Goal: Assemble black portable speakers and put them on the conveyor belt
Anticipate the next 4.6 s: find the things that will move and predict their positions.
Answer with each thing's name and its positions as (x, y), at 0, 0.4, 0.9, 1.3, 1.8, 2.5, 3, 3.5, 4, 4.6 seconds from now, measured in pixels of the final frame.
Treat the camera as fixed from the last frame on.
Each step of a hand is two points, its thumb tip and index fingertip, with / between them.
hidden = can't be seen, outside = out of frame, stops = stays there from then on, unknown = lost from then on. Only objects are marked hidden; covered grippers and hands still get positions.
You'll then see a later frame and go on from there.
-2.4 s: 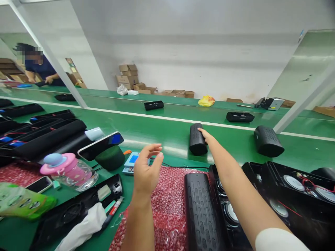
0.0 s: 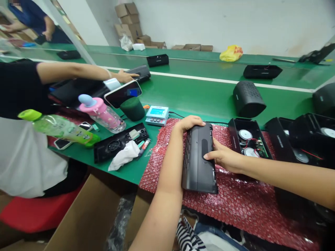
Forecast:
right hand: (205, 158)/(202, 136) (204, 157)/(200, 137) (205, 157)/(203, 138) (205, 157)/(203, 138) (206, 158)/(203, 138) (207, 157)/(203, 138) (207, 157)/(203, 136) (207, 154)/(204, 134) (204, 141)/(204, 136) (203, 145)/(204, 137)

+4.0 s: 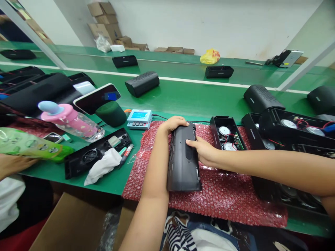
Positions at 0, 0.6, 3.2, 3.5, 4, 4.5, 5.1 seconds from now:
black portable speaker: (184, 158) (181, 157) (194, 89) (246, 99) stops
open speaker housing with two drivers: (227, 139) (227, 139) (227, 139) (227, 139) (228, 138) (222, 138) (176, 138)
open speaker housing with two drivers: hidden hidden hidden hidden outside (334, 169) (251, 168)
left hand: (189, 125)/(185, 126) (188, 125)/(184, 126) (165, 115)/(166, 116) (173, 112)/(173, 112) (245, 171)/(247, 157) (233, 166)/(231, 161) (179, 170)/(181, 170)
right hand: (185, 141)/(186, 136) (185, 146)/(187, 137) (193, 86)/(194, 92) (222, 89)/(220, 89) outside/(325, 126) outside/(306, 141) (280, 188)/(236, 154)

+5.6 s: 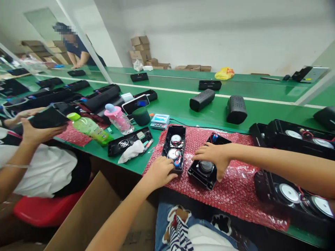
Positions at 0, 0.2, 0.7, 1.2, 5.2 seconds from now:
left hand: (176, 175)/(171, 173) (178, 164)/(177, 166) (215, 181)/(209, 188) (215, 179)/(210, 188) outside
right hand: (215, 177)/(192, 161) (200, 159)/(197, 154) (204, 153)/(200, 150) (204, 149)/(203, 150) unknown

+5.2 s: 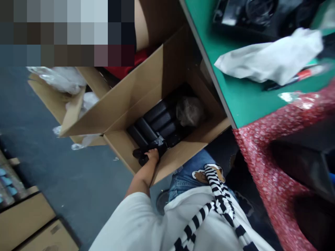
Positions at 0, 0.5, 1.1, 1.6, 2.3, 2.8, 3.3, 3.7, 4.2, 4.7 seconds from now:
black patterned speaker cover: hidden (159, 145) hidden hidden hidden outside outside hidden outside outside
left hand: (161, 156)/(156, 151) (154, 154)/(154, 137) unknown

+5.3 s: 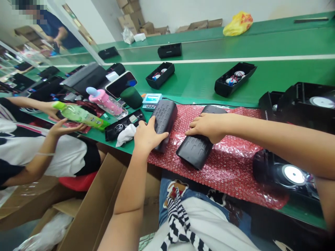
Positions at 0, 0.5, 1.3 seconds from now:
left hand: (167, 132)/(153, 117) (166, 131)/(152, 117) (176, 117)/(162, 98)

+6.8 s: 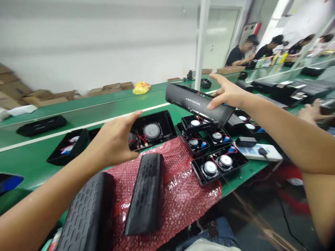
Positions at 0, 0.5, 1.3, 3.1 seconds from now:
open speaker housing with two drivers: (199, 105) (218, 139) (205, 136) (205, 140)
open speaker housing with two drivers: (137, 135) (220, 191) (214, 163) hidden
left hand: (136, 147)/(140, 110) (206, 208)/(244, 180) (207, 179)/(228, 146) unknown
right hand: (205, 104)/(209, 76) (237, 152)/(220, 116) (221, 143)/(201, 118) (221, 142)/(216, 137)

